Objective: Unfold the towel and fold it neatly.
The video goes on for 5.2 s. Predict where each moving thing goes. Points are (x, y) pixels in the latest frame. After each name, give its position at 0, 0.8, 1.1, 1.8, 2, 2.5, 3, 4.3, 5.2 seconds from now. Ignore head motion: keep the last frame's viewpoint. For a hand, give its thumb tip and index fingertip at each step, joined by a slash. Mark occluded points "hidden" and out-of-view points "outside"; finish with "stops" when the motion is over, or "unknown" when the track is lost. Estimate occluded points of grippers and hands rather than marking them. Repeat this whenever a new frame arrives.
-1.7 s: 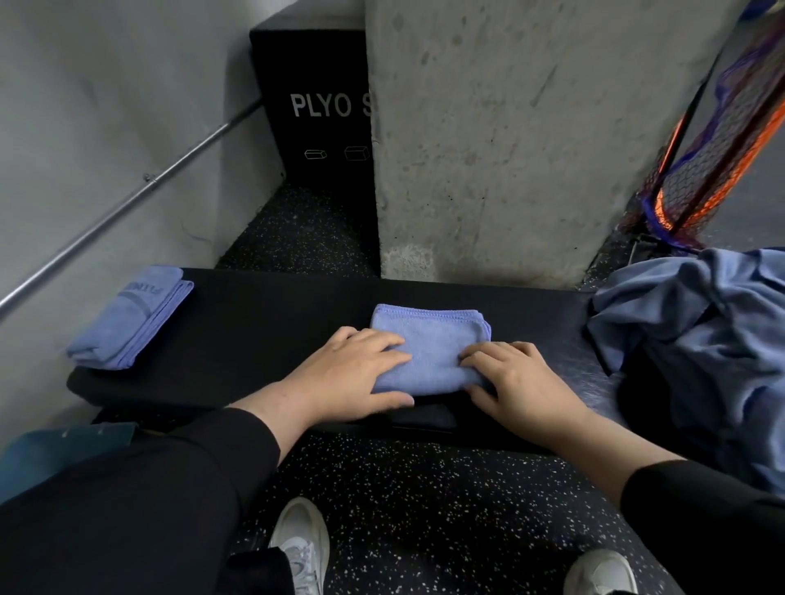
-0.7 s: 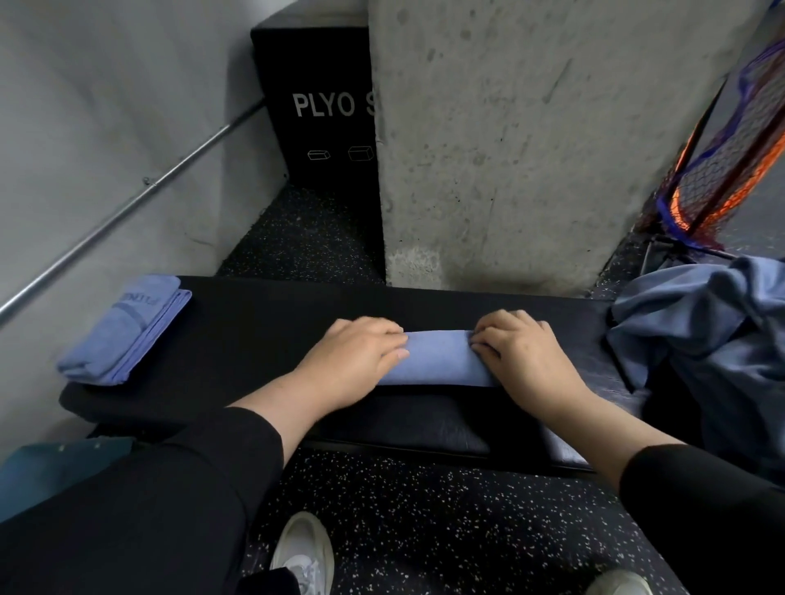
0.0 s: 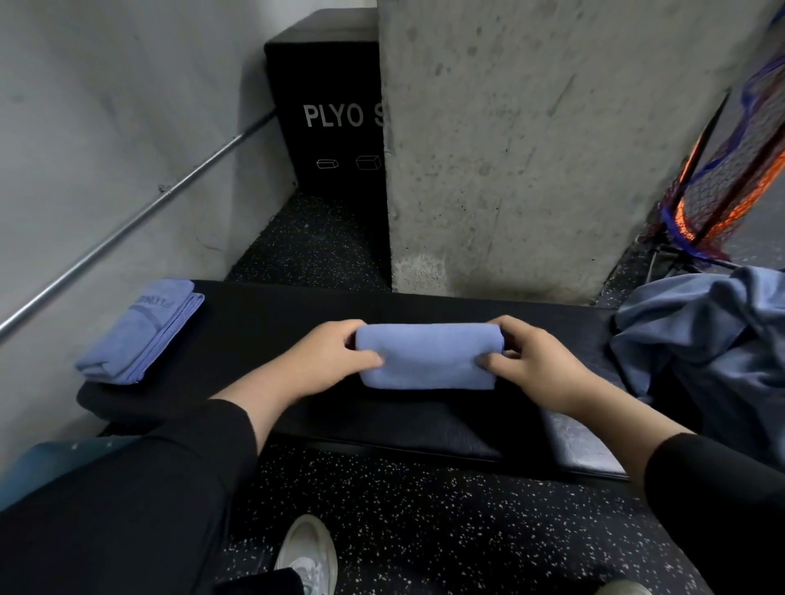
blue towel: (430, 356) (251, 318) (198, 327) (178, 329) (185, 330) stops
blue towel with YOGA FITNESS print: hidden hidden hidden hidden hidden hidden outside (514, 314) (479, 367)
left hand: (381, 360)/(377, 351) (212, 342)/(214, 339) (169, 347)/(169, 362) (129, 338)/(129, 366) (130, 299)/(128, 346) (477, 261)/(473, 301) (606, 337)/(594, 351) (482, 288)/(472, 291) (443, 294)/(426, 321)
right hand: (480, 361)/(478, 345) (298, 292)/(300, 295) (238, 290)/(245, 287) (215, 278)/(237, 276) (241, 256)/(255, 265) (527, 329)/(530, 327) outside (565, 202)/(537, 203) (533, 313)/(510, 297)

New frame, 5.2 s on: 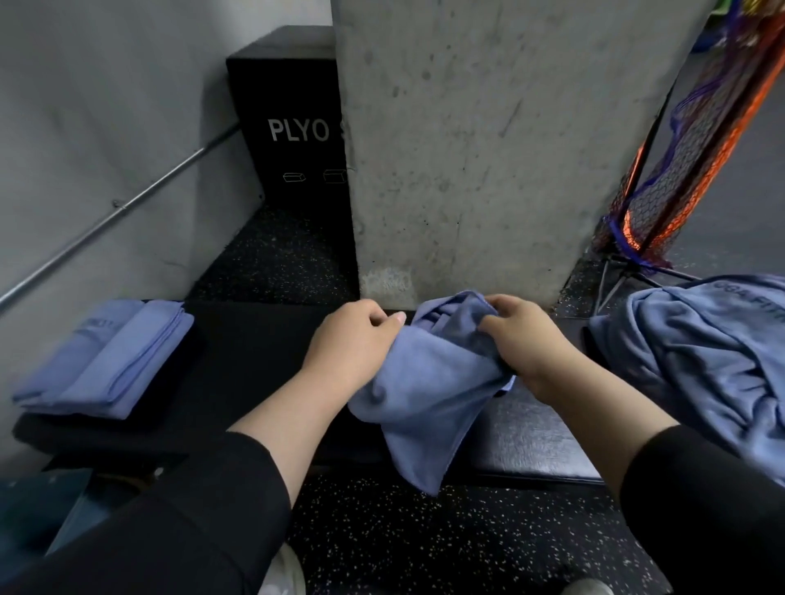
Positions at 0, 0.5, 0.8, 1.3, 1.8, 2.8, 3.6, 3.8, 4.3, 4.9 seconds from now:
blue towel with YOGA FITNESS print: (435, 380) (444, 383) (447, 360) (443, 375) (419, 366) (398, 348) (421, 356) (416, 368) (416, 386) (415, 364)
left hand: (399, 310)/(383, 337) (403, 355)/(385, 369) (377, 248)/(381, 276) (386, 363)/(365, 349) (343, 315)/(348, 335) (320, 292)/(332, 296) (317, 338)/(329, 339) (316, 350)/(319, 339) (350, 430)/(342, 431) (389, 420)/(379, 415)
right hand: (484, 326)/(464, 311) (480, 344)/(490, 365) (500, 298)/(486, 308) (509, 316)/(492, 317) (476, 286)/(460, 291) (439, 340)/(435, 345) (495, 342)/(507, 355) (493, 389)/(509, 360) (492, 449)/(499, 434) (499, 385)/(508, 385)

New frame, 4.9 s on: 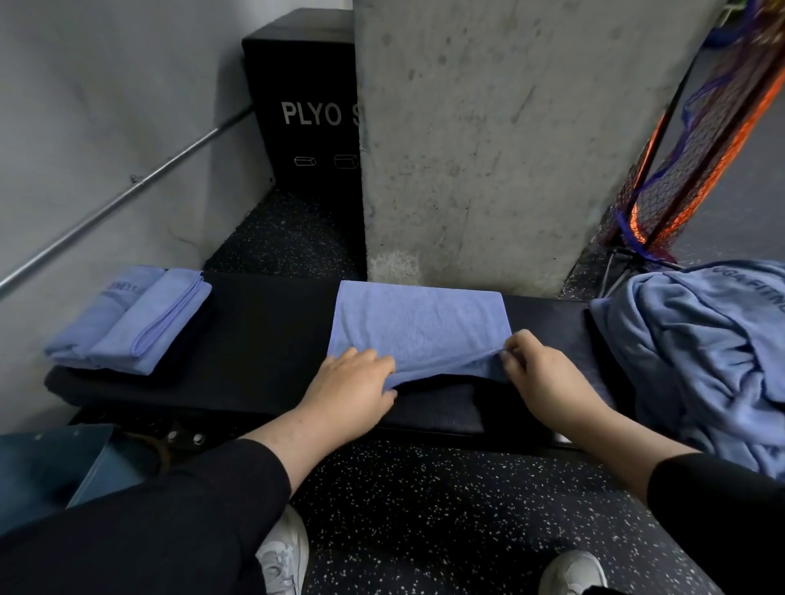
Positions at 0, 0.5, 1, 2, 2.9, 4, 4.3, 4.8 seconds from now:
blue towel with YOGA FITNESS print: (422, 334) (420, 330) (424, 368) (425, 377) (424, 362) (420, 379) (420, 389) (426, 387)
left hand: (396, 384)/(387, 379) (334, 337)/(328, 355) (346, 351)/(324, 370) (351, 339)/(336, 354) (354, 294)/(350, 313) (342, 291)/(332, 309) (332, 316)/(330, 327) (346, 302)/(334, 318)
right hand: (502, 356)/(510, 356) (509, 367)/(519, 380) (529, 376)/(541, 393) (502, 352)/(521, 371) (492, 299)/(498, 327) (495, 302)/(500, 317) (500, 318)/(509, 331) (515, 309)/(520, 323)

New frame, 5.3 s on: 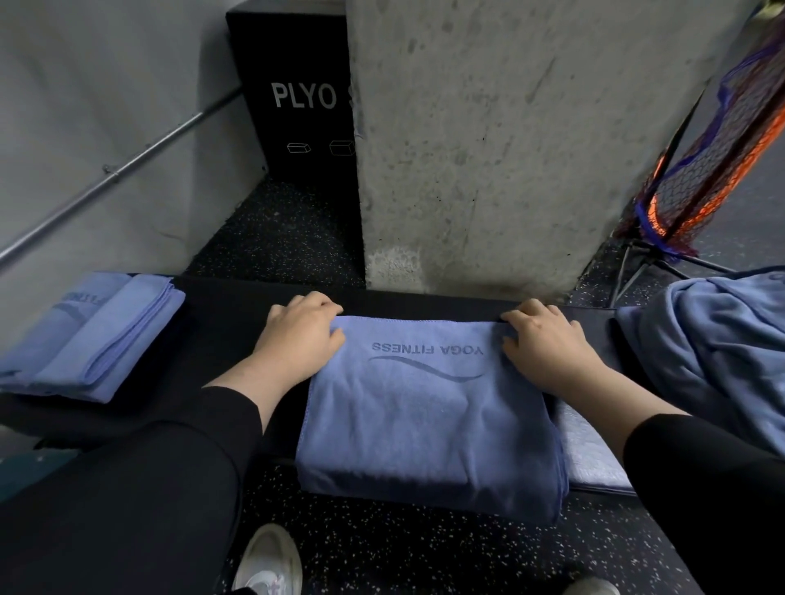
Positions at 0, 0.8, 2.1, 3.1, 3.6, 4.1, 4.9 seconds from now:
blue towel with YOGA FITNESS print: (429, 411) (431, 410) (446, 361) (446, 371) (441, 353) (450, 357) (441, 398)
left hand: (338, 323)/(338, 303) (314, 337)/(323, 334) (340, 245)/(327, 217) (395, 433)/(395, 407) (427, 396)/(415, 400) (347, 393)/(346, 397) (319, 358)/(324, 373)
right hand: (506, 335)/(505, 314) (539, 317)/(546, 321) (557, 258)/(580, 246) (472, 455)/(480, 438) (480, 398)/(492, 397) (544, 420)/(538, 416) (559, 371)/(572, 395)

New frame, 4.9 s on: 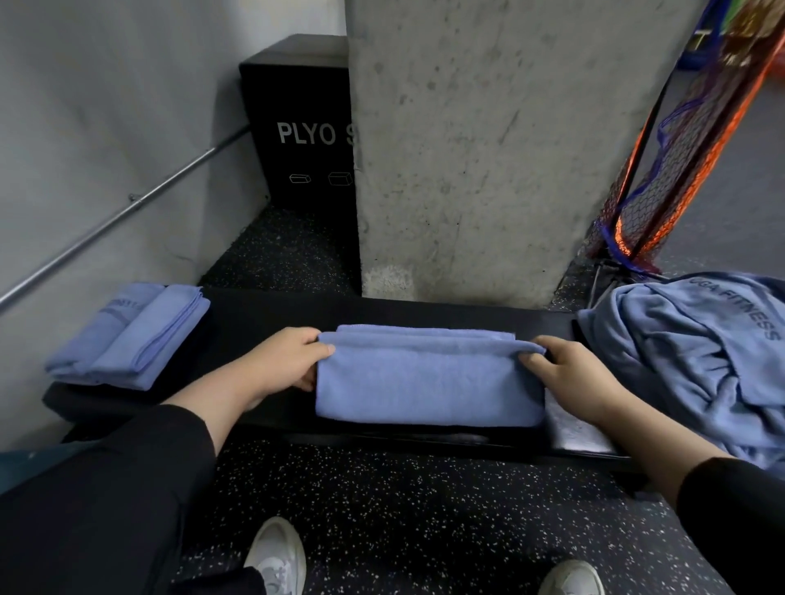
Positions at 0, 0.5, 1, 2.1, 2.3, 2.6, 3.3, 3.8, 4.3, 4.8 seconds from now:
blue towel with YOGA FITNESS print: (429, 378) (431, 365) (431, 367) (426, 361) (424, 363) (418, 355) (415, 347) (410, 340) (413, 381) (417, 368)
left hand: (329, 348)/(333, 361) (343, 317)/(331, 323) (411, 393)/(400, 381) (386, 350)/(374, 341) (394, 373)/(391, 348) (384, 354)/(386, 336) (423, 431)/(417, 391) (399, 376)/(387, 385) (378, 363)/(365, 375) (391, 325)/(376, 329)
right hand: (524, 355)/(534, 373) (506, 327)/(520, 338) (466, 372)/(459, 363) (469, 385)/(463, 377) (465, 399)/(457, 387) (457, 399)/(451, 385) (460, 394)/(464, 394) (454, 396)/(438, 381) (438, 382)/(460, 384) (448, 344)/(471, 355)

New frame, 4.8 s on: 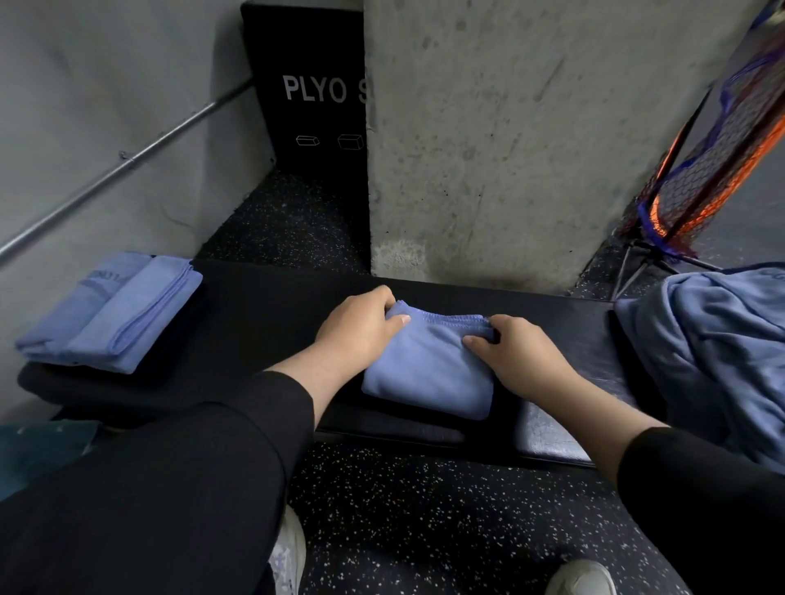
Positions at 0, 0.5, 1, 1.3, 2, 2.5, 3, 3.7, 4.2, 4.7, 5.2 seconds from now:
blue towel with YOGA FITNESS print: (432, 361) (431, 359) (432, 359) (433, 356) (434, 361) (439, 354) (431, 326) (336, 287) (197, 310) (184, 310) (181, 308)
left hand: (404, 311)/(387, 314) (413, 363)/(421, 331) (412, 362)/(412, 320) (415, 400)/(415, 342) (402, 345)/(392, 329) (425, 372)/(410, 316) (414, 339)/(398, 308) (319, 308)/(315, 306) (154, 339)/(136, 342) (164, 349)/(163, 352) (161, 361)/(179, 344)
right hand: (468, 335)/(494, 349) (438, 364)/(438, 340) (448, 411)/(445, 374) (461, 393)/(453, 376) (467, 358)/(479, 344) (463, 387)/(461, 332) (472, 283)/(453, 303) (360, 257)/(357, 258) (220, 281)/(230, 281) (207, 302)/(213, 291) (198, 298)/(207, 297)

